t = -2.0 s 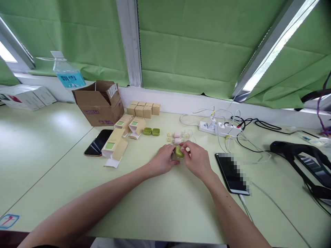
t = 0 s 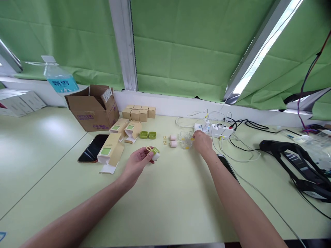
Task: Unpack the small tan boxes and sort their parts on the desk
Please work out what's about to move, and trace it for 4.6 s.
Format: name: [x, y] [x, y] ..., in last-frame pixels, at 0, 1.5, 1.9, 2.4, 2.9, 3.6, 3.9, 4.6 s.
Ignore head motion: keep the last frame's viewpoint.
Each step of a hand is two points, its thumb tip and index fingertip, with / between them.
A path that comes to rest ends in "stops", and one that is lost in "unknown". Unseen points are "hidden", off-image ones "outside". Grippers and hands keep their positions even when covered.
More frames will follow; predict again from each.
green plastic lid: [155, 152] [156, 157] [156, 158] [157, 158] [156, 155] [157, 153] [157, 153] [159, 160]
pale pink egg-shaped piece: [156, 156] [159, 161] [155, 161] [162, 157] [168, 151] [173, 150] [174, 150] hidden
left hand: [156, 151]/[155, 150] [157, 160]/[162, 153] [153, 161]/[160, 163] [159, 163]/[161, 156] [157, 161]/[156, 153] [157, 159]/[156, 147] [156, 159]/[157, 147] [162, 167]/[163, 153]
right hand: [199, 141]/[194, 139] [163, 163]/[156, 154] [161, 163]/[153, 155] [163, 161]/[159, 153] [167, 155]/[167, 147] [178, 152]/[173, 147] [178, 154]/[174, 145] [166, 159]/[158, 159]

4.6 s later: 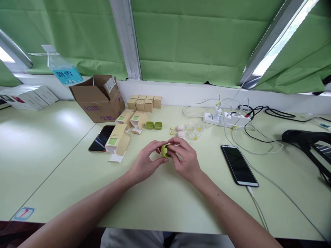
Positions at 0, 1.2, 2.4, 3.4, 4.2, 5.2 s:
green plastic lid: [164, 151] [164, 151] [165, 154] [147, 137] [148, 131] [148, 133]
small yellow loop: hidden hidden [167, 151] [171, 133] stops
left hand: [168, 158]/[169, 143] [166, 149]/[165, 155] [166, 149]/[172, 149] [146, 142]/[149, 132] [150, 132]/[142, 129] [161, 107]/[161, 99]
right hand: [171, 150]/[163, 150] [163, 156]/[162, 149] [171, 148]/[167, 153] [177, 146]/[173, 150] [174, 169]/[170, 172] [166, 167]/[168, 173]

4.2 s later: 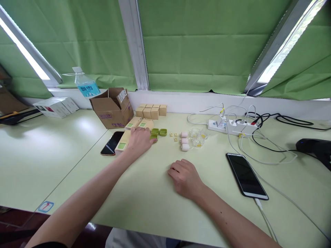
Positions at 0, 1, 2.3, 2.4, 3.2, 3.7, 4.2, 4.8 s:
small tan box: [163, 110] [164, 112] [175, 162] [175, 162] [174, 159] [172, 158] [173, 157] [175, 156]
left hand: [156, 138]/[149, 135] [167, 115]/[167, 107] [170, 173]/[173, 150] [172, 173]/[173, 152] [168, 167]/[169, 147] [176, 166]/[174, 154] [167, 166]/[174, 159] [174, 165]/[173, 156]
right hand: [177, 175]/[174, 178] [169, 172]/[172, 178] [185, 162]/[181, 150] [184, 164]/[179, 150] [182, 160]/[178, 151] [177, 158]/[174, 145] [175, 169]/[165, 144] [190, 156]/[179, 152]

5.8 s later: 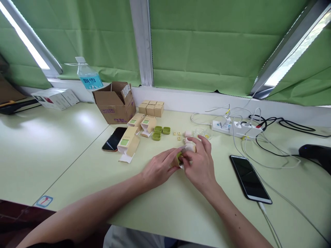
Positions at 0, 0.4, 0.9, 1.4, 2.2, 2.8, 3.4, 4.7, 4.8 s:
small tan box: [179, 158] [175, 153] [172, 149] [172, 152] [172, 152] [172, 152] hidden [174, 150] [174, 151]
green lid with yellow loop and pale egg: [180, 158] [200, 145] [194, 154] [189, 158] [194, 159] [187, 159] [185, 166] stops
clear plastic cup: hidden [184, 163] [153, 243] [164, 244] [184, 246] [181, 147] [192, 145] [206, 141] [207, 140]
left hand: [179, 165]/[183, 149] [172, 162]/[173, 145] [171, 159]/[170, 141] outside outside [177, 153]/[179, 143] [185, 153]/[192, 137] [169, 156]/[172, 135] [169, 156]/[172, 135]
right hand: [185, 155]/[182, 160] [210, 141]/[208, 144] [195, 149]/[198, 154] [190, 151]/[194, 156] [194, 150]/[197, 155] [191, 156]/[190, 156] [199, 154]/[193, 151] [217, 146]/[209, 133] [217, 144]/[209, 132]

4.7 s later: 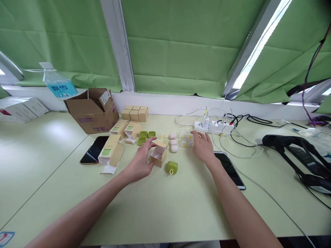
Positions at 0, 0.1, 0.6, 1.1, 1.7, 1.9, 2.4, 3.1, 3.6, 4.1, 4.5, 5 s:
small tan box: [159, 154] [159, 155] [152, 149] [165, 145] [167, 142] [168, 143] [168, 143] [167, 144] [166, 143] [166, 144] [160, 148] [166, 147]
left hand: [155, 161]/[157, 139] [155, 161]/[157, 139] [151, 154]/[146, 134] [158, 148]/[159, 131] [157, 158]/[168, 144] [160, 161]/[170, 148] [160, 156]/[159, 140] [163, 157]/[160, 142] [162, 156]/[160, 141] [162, 156]/[160, 142] [159, 167]/[159, 145] [163, 174]/[164, 144]
right hand: [199, 145]/[191, 134] [199, 144]/[191, 133] [171, 146]/[172, 138] [174, 139]/[169, 136] [168, 147]/[162, 141] [168, 148]/[165, 140] [169, 149]/[166, 140] [167, 151]/[165, 141] [166, 151]/[165, 141] [166, 153]/[166, 140] [161, 157]/[162, 147] [171, 146]/[166, 143]

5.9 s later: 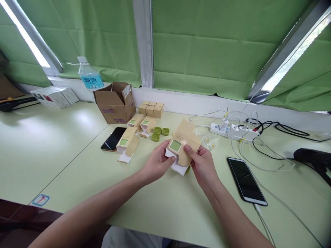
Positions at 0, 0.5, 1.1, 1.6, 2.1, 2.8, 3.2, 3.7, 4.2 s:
small tan box: [182, 145] [178, 149] [137, 143] stops
green lid with yellow loop and pale egg: [182, 169] [182, 169] [182, 169] [182, 169] [185, 167] [182, 152] [182, 151] [181, 157] [181, 157]
left hand: [182, 159]/[182, 145] [173, 152]/[170, 151] [129, 143]/[131, 138] [138, 143]/[140, 143] [182, 175]/[186, 161] [182, 154]/[182, 150] [181, 156]/[179, 147] [182, 155]/[185, 153] [178, 157]/[180, 156]
right hand: [185, 144]/[183, 141] [179, 148]/[179, 147] [185, 145]/[184, 142] [194, 147]/[191, 146] [197, 163]/[190, 158] [183, 160]/[183, 147] [183, 154]/[185, 150] [182, 162]/[179, 150] [179, 162]/[176, 152]

